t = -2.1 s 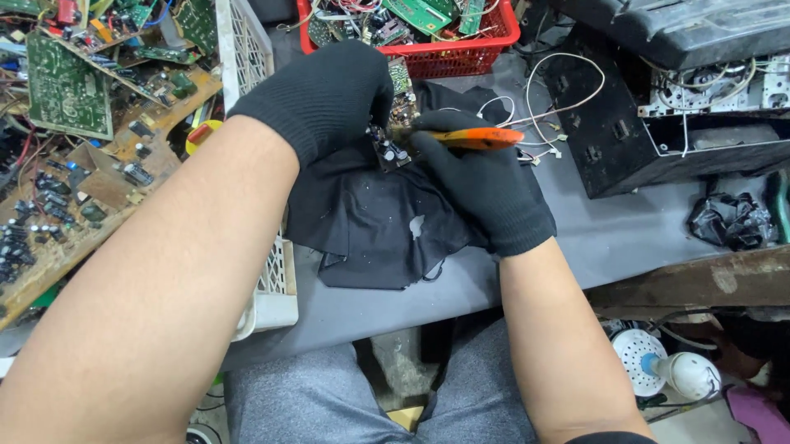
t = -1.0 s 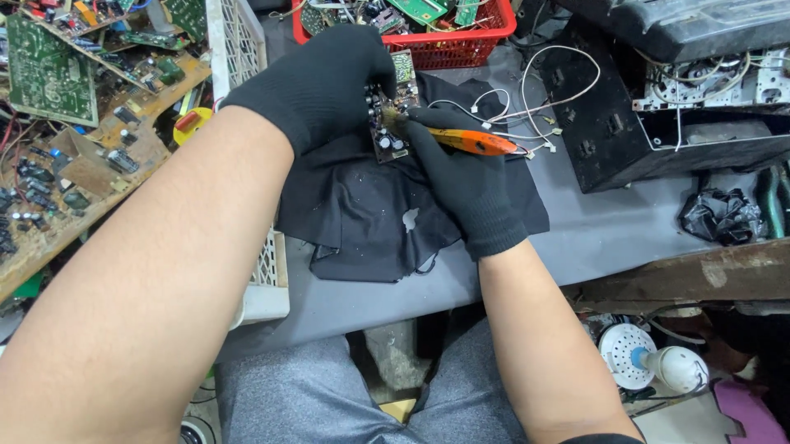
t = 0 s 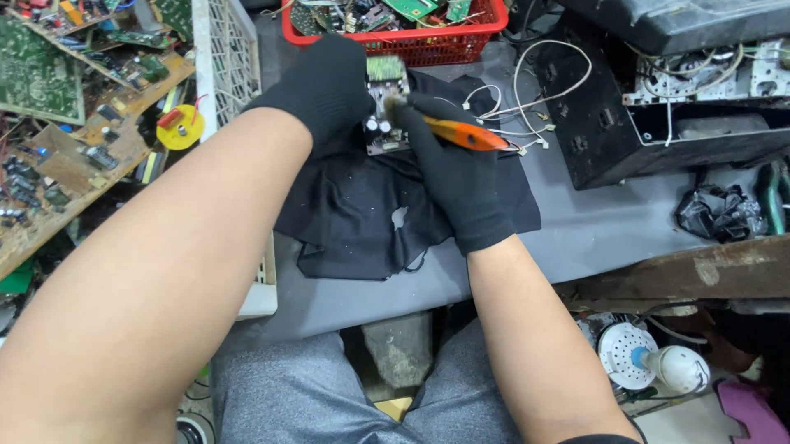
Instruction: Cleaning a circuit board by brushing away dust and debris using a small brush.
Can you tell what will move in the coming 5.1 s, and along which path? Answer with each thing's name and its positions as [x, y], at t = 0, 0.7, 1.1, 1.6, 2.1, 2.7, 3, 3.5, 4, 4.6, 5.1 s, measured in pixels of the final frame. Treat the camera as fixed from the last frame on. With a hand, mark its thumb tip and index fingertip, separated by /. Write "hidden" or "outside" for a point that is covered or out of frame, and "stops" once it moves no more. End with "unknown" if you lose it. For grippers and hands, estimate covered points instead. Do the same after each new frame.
small circuit board with capacitors and white wires: [386, 105] [380, 87] [376, 34] [385, 74] [390, 68] [395, 72] [388, 81] [387, 87] stops
paintbrush with orange handle: [444, 127] [481, 113] [481, 112] [489, 106] [443, 119] [450, 116] [441, 124] [420, 140] [417, 150] [418, 155] [431, 150]
left hand: [357, 95]/[348, 100] [352, 79]/[342, 68] [310, 64]/[327, 51] [357, 78]/[359, 32] [370, 67]/[378, 41] [370, 70]/[377, 38] [372, 80]/[372, 41] [366, 85]/[375, 53] [363, 89]/[369, 56] [368, 94]/[367, 58] [360, 91]/[362, 52]
right hand: [404, 114]/[405, 104] [462, 90]/[458, 77] [460, 89]/[456, 79] [461, 84]/[468, 68] [413, 97]/[414, 73] [415, 86]/[410, 70] [403, 112]/[400, 103] [394, 127]/[386, 112] [390, 127]/[384, 109] [390, 137]/[381, 131] [403, 114]/[395, 133]

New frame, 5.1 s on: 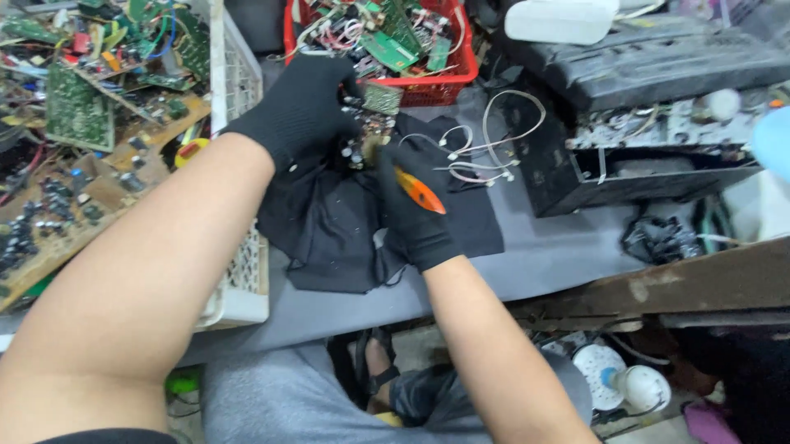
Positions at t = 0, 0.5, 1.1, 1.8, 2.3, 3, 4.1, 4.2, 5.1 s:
left hand: [350, 127]/[353, 96] [363, 128]/[359, 91] [351, 127]/[356, 103] [351, 132]/[357, 101] [350, 136]/[359, 105] [347, 130]/[357, 106] [347, 129]/[353, 113] stops
right hand: [382, 151]/[376, 165] [379, 155]/[385, 150] [383, 156]/[377, 144] [378, 155]/[381, 140] [373, 161]/[371, 149] [368, 163]/[376, 155] [386, 160]/[382, 177] [388, 161]/[383, 182] [386, 161]/[382, 169]

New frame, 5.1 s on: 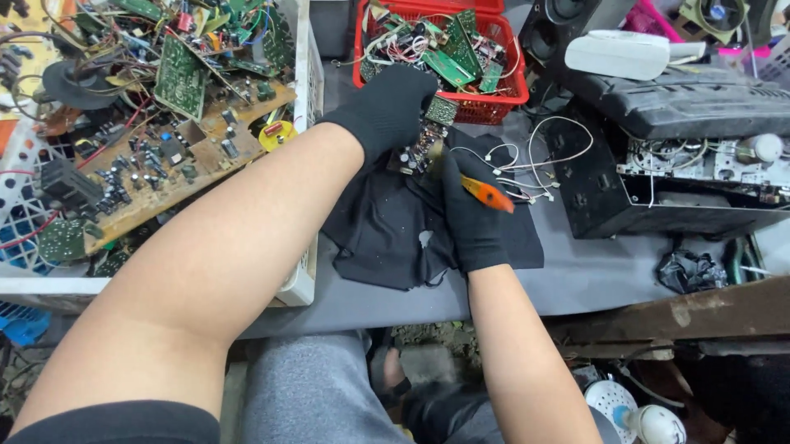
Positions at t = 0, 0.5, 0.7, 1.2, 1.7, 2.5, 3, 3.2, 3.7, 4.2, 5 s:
paintbrush with orange handle: [468, 183] [479, 186] [472, 183] [487, 178] [482, 182] [469, 183] [466, 184] [457, 185] [458, 186] [453, 186] [446, 190]
right hand: [449, 160]/[442, 168] [462, 155]/[454, 149] [453, 157]/[448, 156] [469, 150]/[477, 139] [472, 156]/[470, 152] [448, 163]/[446, 150] [446, 159]/[445, 148] [434, 161]/[426, 176] [432, 162]/[427, 182] [432, 164]/[421, 165] [422, 172]/[417, 162]

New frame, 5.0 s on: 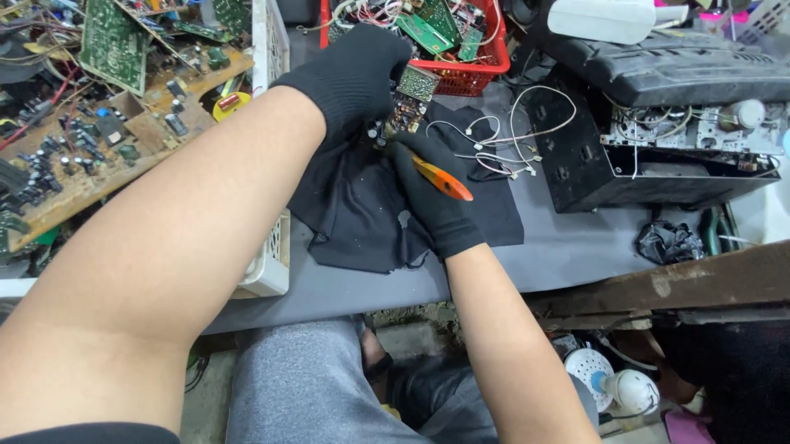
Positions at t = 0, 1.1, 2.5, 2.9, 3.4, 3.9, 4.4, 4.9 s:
left hand: [378, 101]/[389, 86] [395, 103]/[407, 89] [386, 132]/[405, 83] [410, 119]/[406, 81] [421, 120]/[412, 64] [438, 83]/[395, 84] [396, 99]/[406, 77] [410, 103]/[416, 82]

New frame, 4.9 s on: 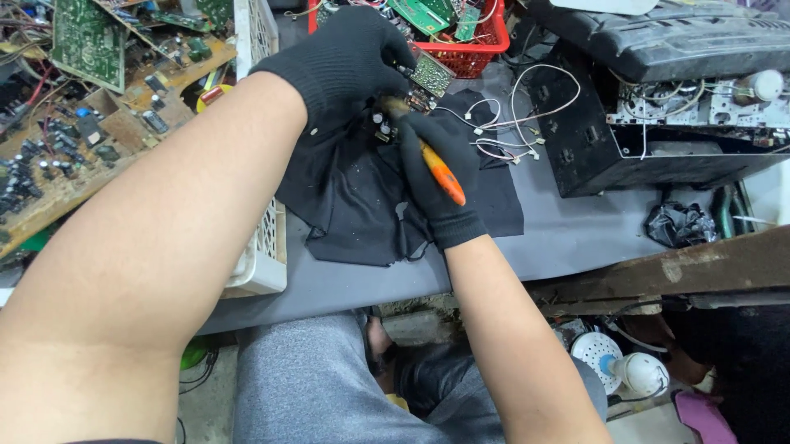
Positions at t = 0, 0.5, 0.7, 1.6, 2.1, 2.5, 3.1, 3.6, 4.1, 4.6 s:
small circuit board with capacitors and white wires: [409, 99] [425, 96] [424, 92] [419, 80] [428, 81] [439, 82] [413, 85] [412, 76] [413, 72] [406, 81]
paintbrush with orange handle: [427, 152] [440, 152] [445, 150] [449, 139] [453, 137] [459, 139] [448, 140] [456, 132] [450, 132] [448, 124]
left hand: [404, 86]/[410, 64] [405, 87]/[413, 72] [410, 76]/[415, 64] [390, 106]/[401, 62] [390, 83]/[404, 63] [402, 79]/[424, 56] [391, 91]/[387, 64] [390, 93]/[383, 65] [389, 85]/[382, 62] [383, 84]/[380, 60]
right hand: [406, 130]/[400, 119] [418, 122]/[413, 121] [423, 121]/[419, 119] [432, 111]/[417, 116] [435, 114]/[425, 115] [440, 112]/[429, 119] [433, 118]/[423, 117] [437, 108]/[445, 99] [414, 104]/[436, 92] [410, 108]/[427, 90]

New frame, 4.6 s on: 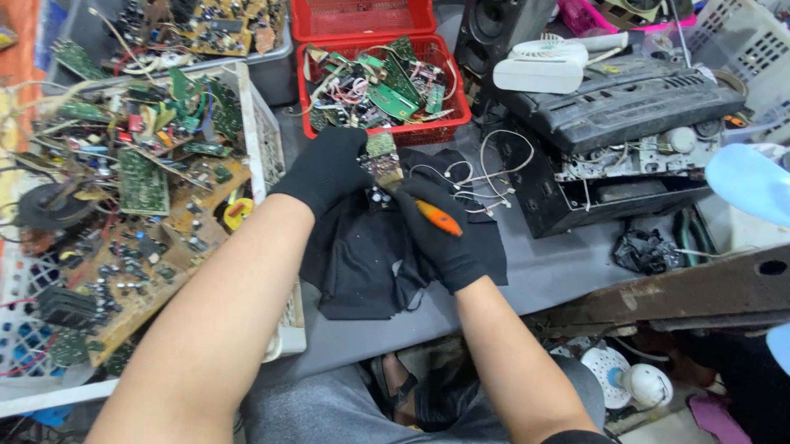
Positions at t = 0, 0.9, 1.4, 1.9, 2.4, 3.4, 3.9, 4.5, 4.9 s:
paintbrush with orange handle: [420, 205] [433, 187] [409, 197] [420, 193] [427, 191] [431, 184] [410, 199] [409, 199] [419, 193]
left hand: [366, 175]/[361, 156] [374, 179]/[372, 150] [377, 178]/[371, 137] [375, 181]/[369, 140] [380, 182]/[376, 139] [372, 179]/[371, 159] [377, 176]/[381, 145] [379, 173]/[375, 137] [378, 177]/[374, 150]
right hand: [388, 196]/[400, 180] [397, 155]/[404, 147] [386, 178]/[391, 168] [395, 174]/[397, 175] [405, 168]/[405, 170] [413, 161]/[415, 160] [382, 181]/[387, 176] [389, 183]/[384, 171] [397, 167]/[398, 162]

